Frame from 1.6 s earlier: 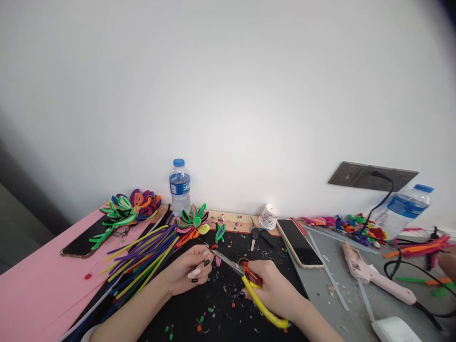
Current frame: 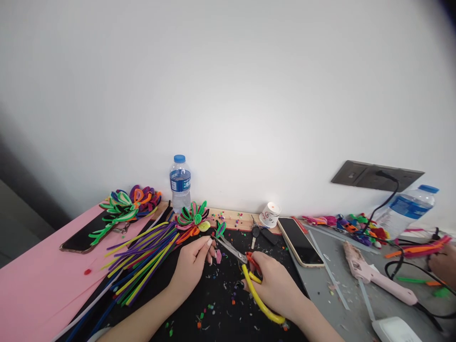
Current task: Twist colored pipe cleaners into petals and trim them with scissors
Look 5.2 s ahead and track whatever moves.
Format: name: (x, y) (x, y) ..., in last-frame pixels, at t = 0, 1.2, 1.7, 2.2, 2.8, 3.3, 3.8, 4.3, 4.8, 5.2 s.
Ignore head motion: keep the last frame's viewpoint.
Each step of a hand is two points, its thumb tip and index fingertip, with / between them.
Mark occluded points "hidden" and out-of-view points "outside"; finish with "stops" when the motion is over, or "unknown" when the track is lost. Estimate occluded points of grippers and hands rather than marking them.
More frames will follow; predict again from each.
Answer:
scissors with orange and yellow handles: (247, 261) (240, 269) (238, 270) (242, 267) (247, 274) (244, 299) (248, 275) (254, 261) (250, 266) (246, 269)
red and black pipe cleaner petal: (213, 239) (214, 243) (214, 243) (214, 242) (213, 258) (210, 323) (218, 275) (214, 258) (215, 247) (215, 248)
left hand: (211, 240)/(215, 251) (215, 248)/(218, 263) (215, 248)/(219, 263) (217, 245)/(221, 261) (214, 264)/(210, 278) (203, 318)/outside (214, 282)/(211, 299) (219, 247)/(222, 260) (217, 247)/(218, 264) (220, 252)/(220, 268)
right hand: (249, 281)/(258, 275) (242, 289)/(250, 287) (244, 286)/(249, 287) (248, 281)/(255, 287) (257, 293)/(266, 287) (256, 309)/(261, 297) (256, 293)/(255, 276) (259, 276)/(265, 271) (251, 284)/(263, 280) (248, 285)/(260, 283)

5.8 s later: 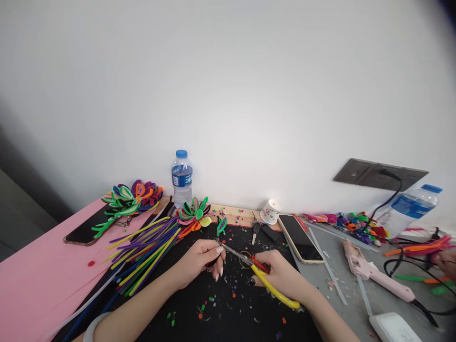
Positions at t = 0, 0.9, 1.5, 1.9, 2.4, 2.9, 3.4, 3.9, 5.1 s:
scissors with orange and yellow handles: (252, 263) (252, 258) (247, 261) (247, 260) (246, 261) (246, 259) (246, 259) (246, 261) (258, 253)
left hand: (224, 247)/(224, 261) (222, 244)/(224, 257) (215, 247)/(213, 263) (216, 247)/(216, 261) (216, 250)/(216, 263) (215, 248)/(214, 262) (214, 247)/(214, 261) (213, 249)/(215, 261) (230, 237)/(231, 247)
right hand: (255, 280)/(269, 276) (254, 286)/(259, 268) (246, 282)/(258, 272) (245, 283)/(256, 271) (244, 283)/(257, 274) (246, 281)/(255, 269) (245, 285)/(256, 271) (245, 281)/(257, 275) (256, 264)/(268, 266)

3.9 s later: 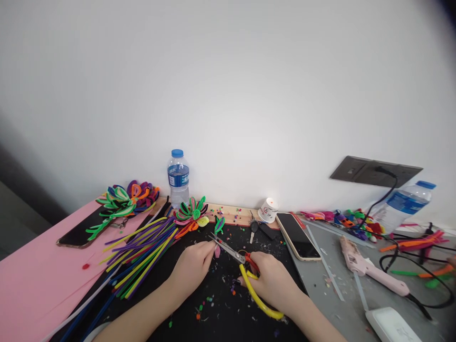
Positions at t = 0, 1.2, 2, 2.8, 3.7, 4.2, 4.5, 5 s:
scissors with orange and yellow handles: (244, 260) (255, 251) (253, 243) stops
red and black pipe cleaner petal: (215, 242) hidden (228, 258) (238, 258) (242, 261) (242, 258) (242, 261) (244, 257)
left hand: (210, 249)/(213, 261) (228, 237)/(229, 247) (232, 245)/(237, 242) (237, 257)/(236, 260) (238, 261)/(242, 268) (236, 260)/(238, 269) (235, 259)/(236, 271) (242, 268)/(241, 266)
right hand: (243, 281)/(255, 274) (254, 263)/(265, 265) (260, 251)/(259, 245) (248, 263)/(244, 268) (245, 260)/(245, 259) (244, 259)/(242, 260) (245, 263)/(247, 266) (247, 255)/(247, 260)

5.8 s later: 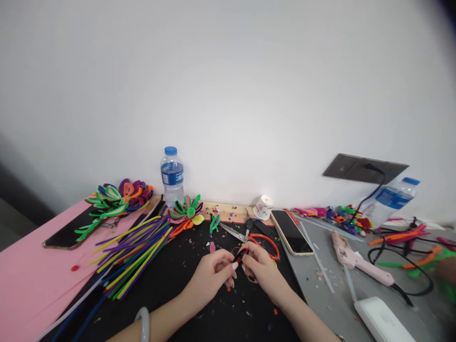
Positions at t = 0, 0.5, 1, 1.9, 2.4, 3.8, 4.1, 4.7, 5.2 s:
red and black pipe cleaner petal: (239, 257) (238, 262) (239, 263) (238, 261) (239, 263) (238, 270) (240, 267) (244, 263) (245, 260)
left hand: (239, 265)/(236, 266) (234, 261)/(233, 270) (241, 269)/(238, 279) (236, 261)/(237, 272) (240, 269)/(234, 280) (245, 274)/(235, 296) (243, 272)/(242, 287) (242, 271)/(242, 283) (240, 267)/(238, 285)
right hand: (242, 257)/(241, 257) (242, 262)/(240, 261) (240, 255)/(245, 267) (240, 252)/(244, 262) (241, 255)/(246, 270) (241, 259)/(249, 274) (242, 254)/(249, 272) (240, 256)/(248, 277) (237, 256)/(242, 277)

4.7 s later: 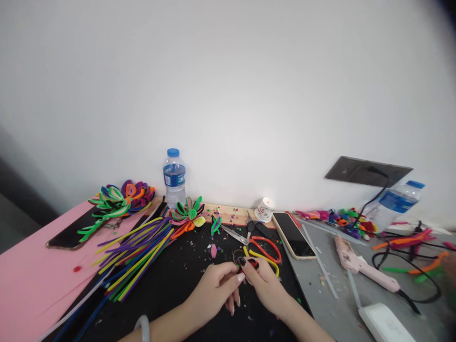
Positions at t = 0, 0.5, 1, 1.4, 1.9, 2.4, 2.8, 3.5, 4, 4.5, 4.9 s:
red and black pipe cleaner petal: (246, 266) (247, 263) (242, 265) (237, 265) (237, 246) (232, 221) stops
yellow pipe cleaner: hidden hidden hidden hidden hidden hidden hidden (155, 261) (220, 280) (222, 272) (230, 266)
purple pipe cleaner: hidden hidden hidden hidden hidden hidden hidden (157, 264) (224, 281) (223, 269) (231, 259)
left hand: (244, 274)/(244, 287) (241, 271)/(240, 289) (242, 274)/(236, 290) (237, 272)/(227, 289) (238, 282)/(224, 301) (205, 248)/(199, 261) (160, 241)/(159, 245) (181, 234)/(177, 242) (223, 254)/(218, 261) (218, 249)/(218, 253) (200, 233)/(202, 238)
right hand: (242, 259)/(250, 281) (239, 260)/(244, 281) (241, 259)/(249, 279) (244, 258)/(251, 273) (246, 247)/(248, 260) (248, 249)/(242, 251) (248, 250)/(242, 255) (248, 252)/(242, 257) (231, 284)/(234, 291) (231, 284)/(232, 302) (234, 273)/(235, 293)

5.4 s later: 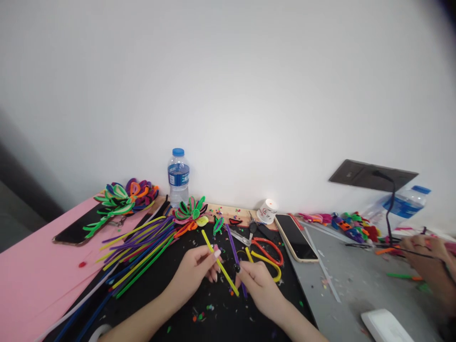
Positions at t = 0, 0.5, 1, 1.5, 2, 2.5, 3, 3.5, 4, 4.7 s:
yellow pipe cleaner: (220, 263) (219, 258) (228, 286) (230, 287) (229, 293) (232, 267) (230, 267) (228, 258) (224, 263) (207, 249)
left hand: (222, 251)/(219, 267) (218, 247)/(217, 257) (227, 272)/(226, 293) (226, 285)/(221, 302) (227, 290)/(220, 308) (226, 275)/(223, 280) (222, 268)/(216, 283) (210, 242)/(216, 250) (225, 258)/(229, 245) (216, 245)/(219, 245)
right hand: (238, 267)/(238, 291) (237, 275)/(231, 260) (231, 274)/(237, 277) (230, 276)/(235, 273) (233, 270)/(239, 273) (244, 256)/(249, 263) (241, 259)/(248, 267) (243, 256)/(249, 266) (240, 259)/(242, 271) (246, 268)/(243, 266)

